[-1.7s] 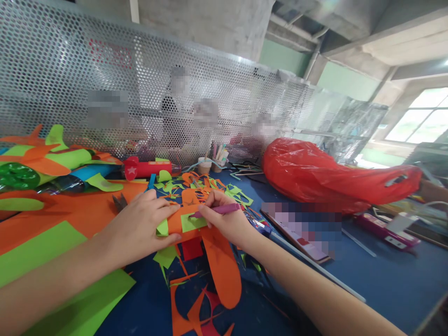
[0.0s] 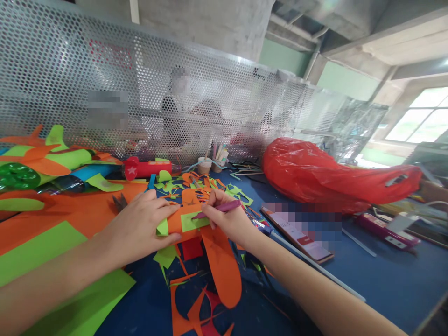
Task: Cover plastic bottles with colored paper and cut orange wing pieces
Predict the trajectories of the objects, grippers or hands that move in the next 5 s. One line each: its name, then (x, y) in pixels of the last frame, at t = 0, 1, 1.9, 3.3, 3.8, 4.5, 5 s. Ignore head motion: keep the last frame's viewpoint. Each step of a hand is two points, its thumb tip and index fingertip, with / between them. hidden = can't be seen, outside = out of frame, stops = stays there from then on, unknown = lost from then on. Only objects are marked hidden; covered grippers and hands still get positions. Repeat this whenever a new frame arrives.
right hand: (202, 207)/(211, 211) (198, 205)/(210, 212) (197, 209)/(209, 214) (195, 212)/(207, 215) stops

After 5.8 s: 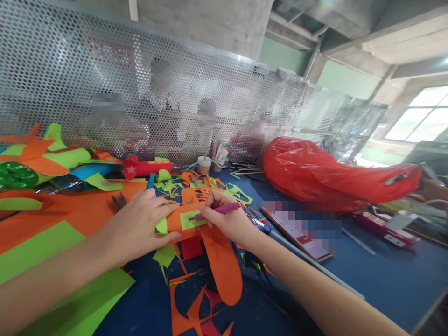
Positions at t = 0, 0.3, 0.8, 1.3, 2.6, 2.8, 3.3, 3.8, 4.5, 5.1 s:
purple pen: (216, 211) (216, 212) (216, 212) (216, 213) (216, 213) (218, 210) (217, 210) (217, 210) (225, 203) (222, 205)
right hand: (199, 208)/(210, 212) (198, 209)/(210, 213) (199, 209)/(210, 213) (200, 210)/(210, 214) (200, 210)/(211, 213) (201, 208)/(212, 211) (196, 205)/(210, 210) (197, 206)/(210, 209) (210, 191)/(215, 203) (203, 198)/(216, 204)

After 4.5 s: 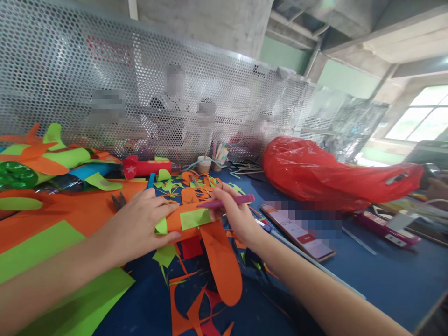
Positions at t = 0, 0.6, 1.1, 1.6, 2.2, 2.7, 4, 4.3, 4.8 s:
right hand: (211, 190)/(215, 202) (203, 198)/(216, 204) (203, 201)/(216, 205) (202, 201)/(215, 205) (202, 201)/(215, 206) (201, 201)/(214, 207) (205, 201)/(216, 205) stops

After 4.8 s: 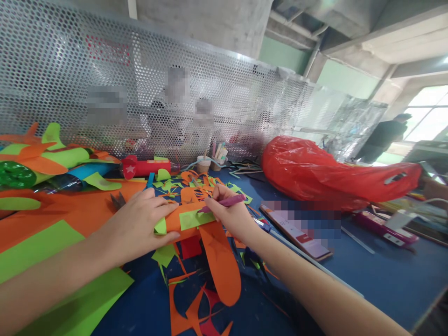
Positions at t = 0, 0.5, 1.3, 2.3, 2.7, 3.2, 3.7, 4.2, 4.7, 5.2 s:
right hand: (204, 200)/(215, 203) (204, 201)/(215, 204) (212, 188)/(221, 198) (204, 199)/(216, 204) (205, 201)/(216, 204) stops

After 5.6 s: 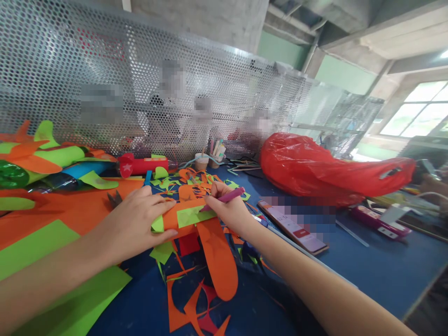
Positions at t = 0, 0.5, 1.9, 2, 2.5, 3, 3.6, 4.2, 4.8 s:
purple pen: (223, 200) (225, 196) (231, 201) (227, 203) (218, 207) stops
left hand: (176, 225)/(177, 207) (174, 225)/(176, 205) (180, 229)/(185, 209) (180, 229)/(186, 211) (178, 223)/(183, 210) (179, 226)/(183, 210) (180, 229)/(182, 211) stops
right hand: (204, 198)/(215, 201) (208, 183)/(215, 197) (206, 183)/(215, 200) (202, 189)/(213, 202) (192, 201)/(206, 206) (193, 203)/(207, 208) (193, 204)/(206, 210) (195, 206)/(207, 211) (197, 206)/(209, 210)

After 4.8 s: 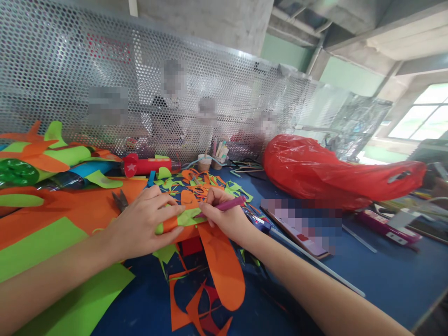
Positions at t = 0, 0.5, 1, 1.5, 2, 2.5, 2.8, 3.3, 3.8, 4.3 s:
purple pen: (221, 208) (220, 208) (222, 207) (220, 207) (222, 206) (221, 207) (221, 207) (230, 201) (224, 203) (222, 206)
right hand: (200, 206)/(211, 210) (201, 207)/(212, 210) (199, 203)/(211, 208) (198, 205)/(211, 209) (201, 204)/(212, 208) (200, 204)/(211, 209) (200, 205)/(212, 209) (207, 188)/(214, 200) (198, 197)/(212, 203) (200, 203)/(211, 207)

